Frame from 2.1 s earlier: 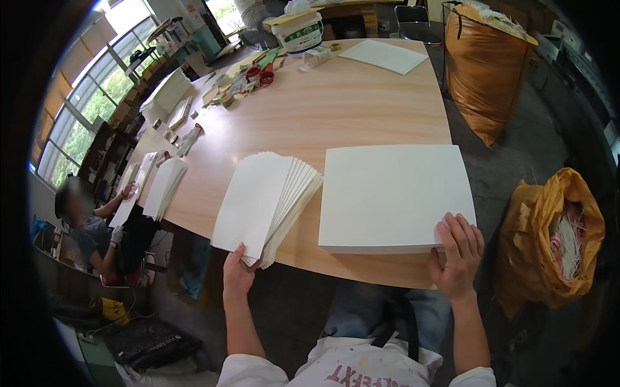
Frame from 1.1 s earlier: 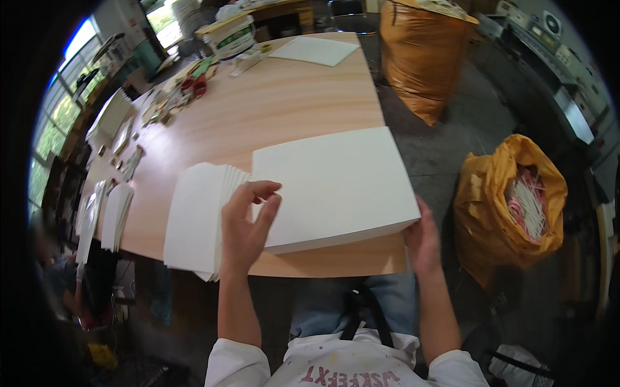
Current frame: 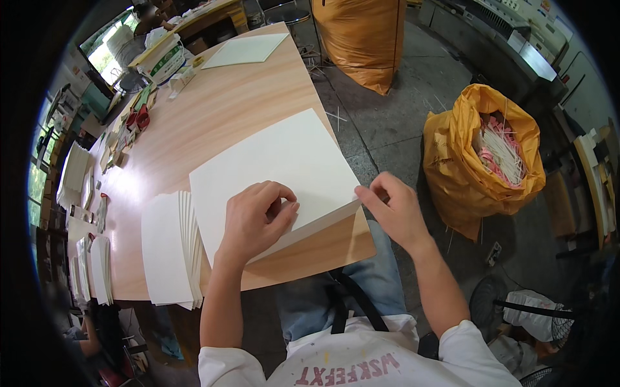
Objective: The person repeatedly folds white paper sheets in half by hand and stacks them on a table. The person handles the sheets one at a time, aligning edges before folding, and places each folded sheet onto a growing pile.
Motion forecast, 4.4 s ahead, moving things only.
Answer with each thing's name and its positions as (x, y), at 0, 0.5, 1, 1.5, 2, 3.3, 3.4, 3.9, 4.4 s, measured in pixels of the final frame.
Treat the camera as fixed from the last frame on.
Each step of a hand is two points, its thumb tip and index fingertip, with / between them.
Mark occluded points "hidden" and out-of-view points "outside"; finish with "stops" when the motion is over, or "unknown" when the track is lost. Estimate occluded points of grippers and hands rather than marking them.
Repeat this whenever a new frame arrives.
bundle of white paper sheets: (274, 174) (263, 171) (263, 171) (254, 172) stops
left hand: (289, 205)/(287, 201) (289, 205)/(290, 193) (302, 229)/(295, 193) (304, 225)/(297, 191) (304, 226)/(300, 185) (299, 207)/(304, 190) (305, 218)/(304, 191) (309, 226)/(306, 189) (307, 220)/(303, 188)
right hand: (363, 189)/(367, 196) (330, 163)/(348, 183) (332, 152)/(344, 180) (338, 151)/(341, 178) (321, 219)/(323, 207) (332, 162)/(345, 184) (332, 163)/(344, 185) (335, 156)/(345, 184) (337, 152)/(348, 181)

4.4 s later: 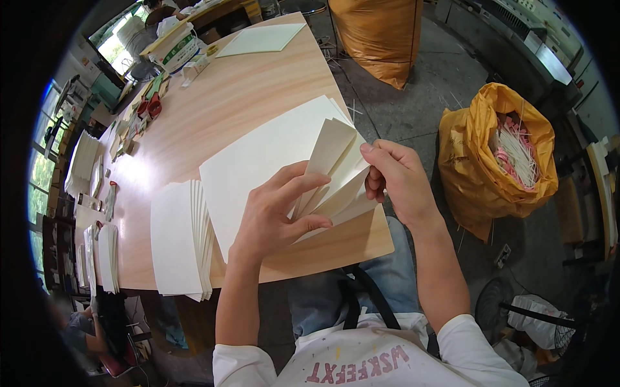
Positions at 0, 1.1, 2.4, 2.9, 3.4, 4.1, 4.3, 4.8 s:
left hand: (326, 213)/(324, 179) (328, 206)/(327, 178) (330, 219)/(328, 177) (316, 197)/(324, 166) (330, 218)/(328, 178) (332, 216)/(336, 177) (332, 208)/(333, 175) (323, 199)/(342, 172)
right hand: (362, 144)/(371, 174) (346, 217)/(336, 201) (365, 139)/(372, 177) (350, 156)/(366, 180) (363, 145)/(375, 179) (348, 219)/(337, 201) (348, 215)/(338, 198) (365, 179)/(389, 187)

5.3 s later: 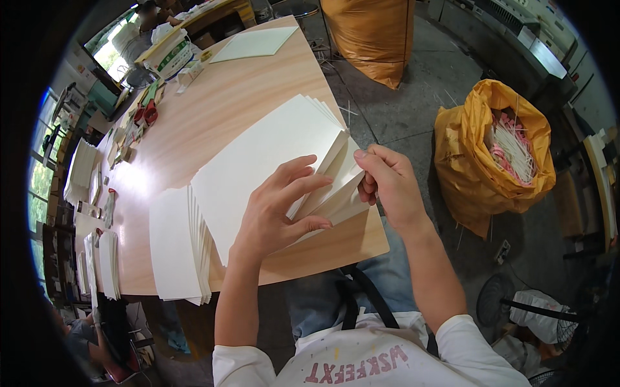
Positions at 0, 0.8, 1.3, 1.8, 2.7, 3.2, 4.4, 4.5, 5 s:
left hand: (327, 215)/(328, 181) (315, 201)/(324, 175) (327, 215)/(325, 180) (326, 210)/(326, 172) (319, 200)/(327, 179) (329, 218)/(326, 180) (328, 215)/(327, 177) (329, 215)/(334, 172) (322, 205)/(326, 172)
right hand: (356, 151)/(369, 180) (352, 149)/(367, 179) (374, 165)/(377, 176) (345, 218)/(331, 201) (346, 161)/(366, 183) (353, 155)/(366, 183) (346, 205)/(343, 197) (345, 214)/(336, 202) (350, 203)/(349, 193)

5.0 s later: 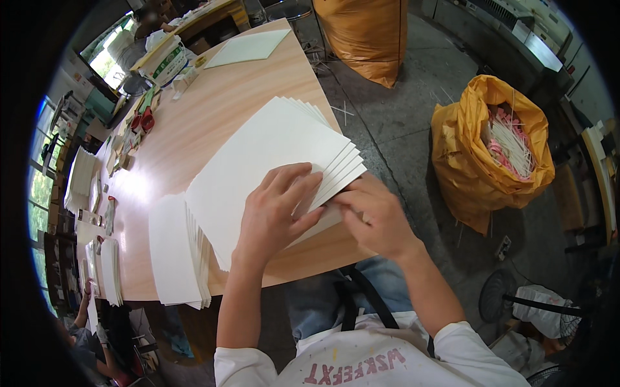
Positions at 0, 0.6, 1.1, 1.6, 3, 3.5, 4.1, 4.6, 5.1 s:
left hand: (316, 208)/(318, 175) (309, 195)/(319, 183) (327, 221)/(320, 186) (310, 196)/(318, 173) (317, 208)/(323, 178) (318, 197)/(325, 161) (334, 222)/(326, 182) (325, 208)/(327, 176) (332, 217)/(325, 182)
right hand: (343, 205)/(342, 195) (339, 165)/(357, 185) (347, 157)/(356, 184) (339, 156)/(351, 183) (340, 214)/(329, 204) (354, 183)/(375, 193) (347, 156)/(355, 182) (354, 152)/(359, 186) (345, 154)/(355, 185)

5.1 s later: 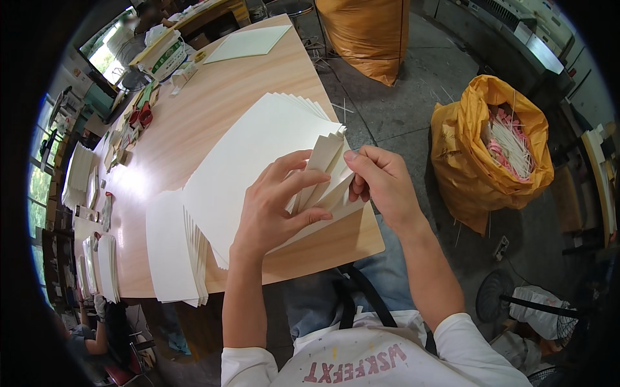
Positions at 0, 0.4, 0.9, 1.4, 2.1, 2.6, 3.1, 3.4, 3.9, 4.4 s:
bundle of white paper sheets: (252, 160) (251, 160) (258, 158) (252, 160) (252, 159) (252, 160) (252, 159) (252, 159) (254, 159) (262, 175)
left hand: (332, 214)/(325, 179) (330, 214)/(326, 177) (317, 208)/(322, 176) (322, 196)/(322, 158) (336, 215)/(328, 180) (327, 205)/(330, 174) (333, 213)/(327, 178) (331, 215)/(325, 179) (330, 216)/(329, 170) (222, 256)/(216, 238)
right hand: (347, 151)/(356, 182) (367, 170)/(373, 182) (344, 212)/(334, 194) (363, 186)/(380, 190) (350, 156)/(363, 186) (352, 157)/(361, 186) (348, 158)/(358, 185) (348, 158)/(358, 187) (335, 220)/(327, 204) (330, 228)/(326, 206)

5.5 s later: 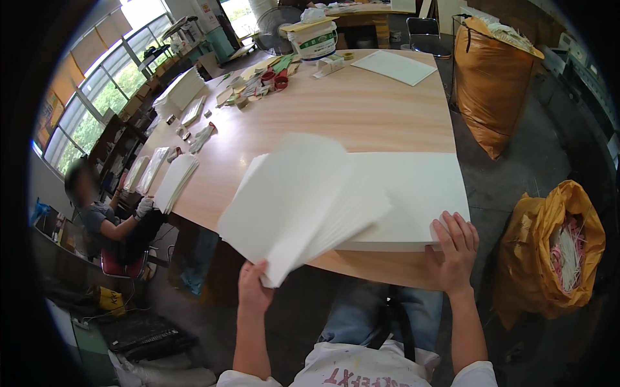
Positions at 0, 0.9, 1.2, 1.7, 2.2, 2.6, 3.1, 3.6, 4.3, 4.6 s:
bundle of white paper sheets: (295, 205) (272, 197) stops
bundle of white paper sheets: (412, 196) (412, 196) (412, 196) (417, 184) (418, 184) (417, 184) (419, 184) (418, 185) (409, 181) (411, 181)
left hand: (262, 258)/(267, 247) (223, 247)/(233, 257) (395, 216)/(400, 204) (414, 214)/(424, 210) (424, 243)/(429, 211) (419, 246)/(427, 214) (419, 252)/(428, 211) (420, 246)/(427, 211) (422, 225)/(430, 187) (423, 242)/(429, 211)
right hand: (433, 247)/(435, 224) (463, 248)/(472, 226) (466, 233)/(465, 232) (456, 214)/(468, 231) (470, 198)/(471, 223) (470, 198)/(470, 224) (470, 199)/(470, 224) (471, 198)/(469, 224) (462, 201)/(459, 224) (471, 197)/(468, 222)

